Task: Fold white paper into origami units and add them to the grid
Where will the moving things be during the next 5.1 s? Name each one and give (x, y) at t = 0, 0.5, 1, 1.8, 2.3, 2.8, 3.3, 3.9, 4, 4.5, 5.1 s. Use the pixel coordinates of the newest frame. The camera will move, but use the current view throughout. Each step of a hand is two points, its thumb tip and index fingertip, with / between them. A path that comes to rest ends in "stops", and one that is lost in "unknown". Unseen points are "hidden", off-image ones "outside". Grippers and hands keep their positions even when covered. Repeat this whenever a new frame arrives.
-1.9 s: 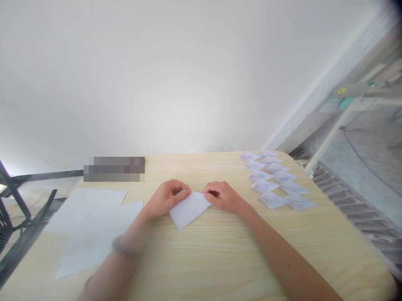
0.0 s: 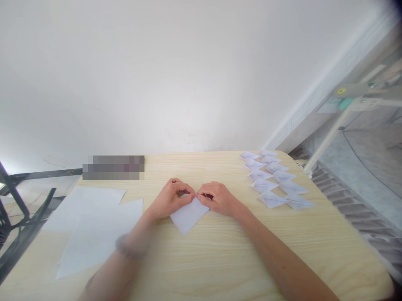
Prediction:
folded white paper: (189, 212) (196, 211) (190, 209) (194, 202) (196, 195) (198, 183) (197, 175) stops
left hand: (194, 195)/(194, 199) (189, 191)/(188, 201) (189, 191)/(187, 201) (184, 189)/(192, 190) (187, 189)/(193, 187) (187, 190)/(193, 182) (191, 193)/(196, 185) (190, 194)/(197, 187) (190, 194)/(198, 188) stops
right hand: (200, 196)/(202, 202) (207, 196)/(211, 202) (212, 196)/(213, 202) (209, 185)/(209, 191) (206, 190)/(202, 190) (200, 198)/(197, 192) (205, 188)/(201, 186) (205, 182)/(206, 183) stops

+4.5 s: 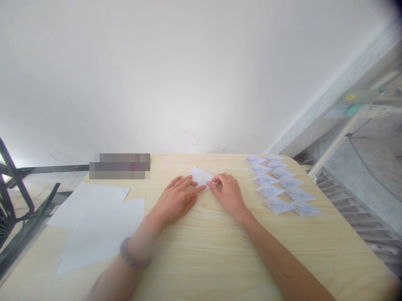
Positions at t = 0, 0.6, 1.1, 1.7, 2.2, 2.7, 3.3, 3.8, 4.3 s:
right hand: (211, 183)/(213, 184) (211, 182)/(212, 184) (211, 183)/(213, 184) (211, 182)/(213, 183) (212, 188)/(211, 180) (224, 185)/(214, 177) (211, 187)/(212, 180) stops

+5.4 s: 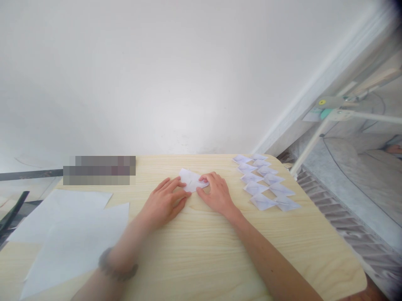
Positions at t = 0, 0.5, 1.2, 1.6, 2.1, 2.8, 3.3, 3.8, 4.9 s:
right hand: (201, 188)/(200, 181) (200, 188)/(201, 180) (197, 189)/(201, 181) (198, 190)/(201, 180) (197, 189)/(201, 181) (210, 185)/(203, 177) (195, 192)/(200, 181) stops

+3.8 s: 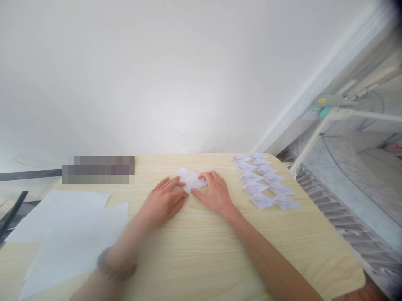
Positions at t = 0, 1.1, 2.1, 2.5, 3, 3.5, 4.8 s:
folded white paper: (191, 180) (191, 180) (191, 179) (189, 179) (188, 183) (185, 192) (185, 201)
left hand: (184, 199)/(188, 197) (184, 197)/(187, 196) (184, 199)/(190, 196) (184, 198)/(193, 191) (185, 193)/(186, 189) (185, 199)/(181, 185) (180, 199)/(182, 188)
right hand: (195, 190)/(200, 180) (193, 191)/(200, 180) (201, 184)/(200, 178) (204, 182)/(201, 177) (195, 186)/(197, 175) (194, 192)/(194, 181) (194, 199)/(192, 189)

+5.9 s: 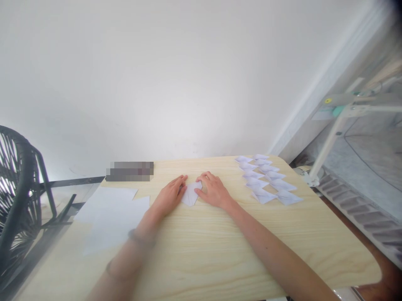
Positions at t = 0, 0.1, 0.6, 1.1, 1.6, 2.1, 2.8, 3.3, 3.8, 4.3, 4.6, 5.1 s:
folded white paper: (191, 192) (189, 193) (192, 189) (192, 191) (192, 189) (193, 188) (193, 188) (192, 189) (193, 189) (193, 186) stops
left hand: (185, 188)/(188, 182) (184, 187)/(188, 185) (190, 189)/(188, 184) (189, 189)/(190, 187) (187, 186)/(189, 186) (188, 188)/(189, 188) (187, 191)/(189, 191) (187, 187)/(184, 193) (187, 188)/(189, 182) (188, 184)/(186, 181) (189, 184)/(186, 175) (191, 186)/(190, 184)
right hand: (197, 190)/(196, 183) (196, 191)/(196, 183) (199, 187)/(200, 182) (200, 187)/(196, 185) (200, 185)/(197, 185) (201, 185)/(197, 186) (200, 194)/(195, 189) (200, 189)/(199, 188) (201, 189)/(202, 187) (201, 187)/(202, 171) (202, 183)/(201, 180) (200, 186)/(199, 188)

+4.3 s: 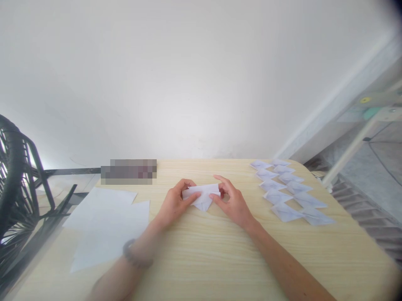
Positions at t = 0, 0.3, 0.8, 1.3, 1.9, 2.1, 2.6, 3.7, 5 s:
folded white paper: (203, 196) (203, 191) (204, 195) (203, 198) (205, 200) (207, 197) (211, 196) (209, 194) (203, 202)
left hand: (198, 193)/(195, 188) (199, 194)/(194, 180) (202, 197)/(200, 193) (204, 200)/(198, 187) (203, 198)/(198, 186) (203, 198)/(201, 185) (201, 202)/(206, 187) (200, 194)/(199, 187) (202, 197)/(200, 186)
right hand: (213, 196)/(214, 177) (214, 193)/(213, 188) (212, 197)/(210, 198) (210, 202)/(207, 201) (212, 198)/(211, 201) (214, 196)/(210, 195) (218, 193)/(214, 192) (217, 193)/(213, 192) (222, 203)/(210, 189)

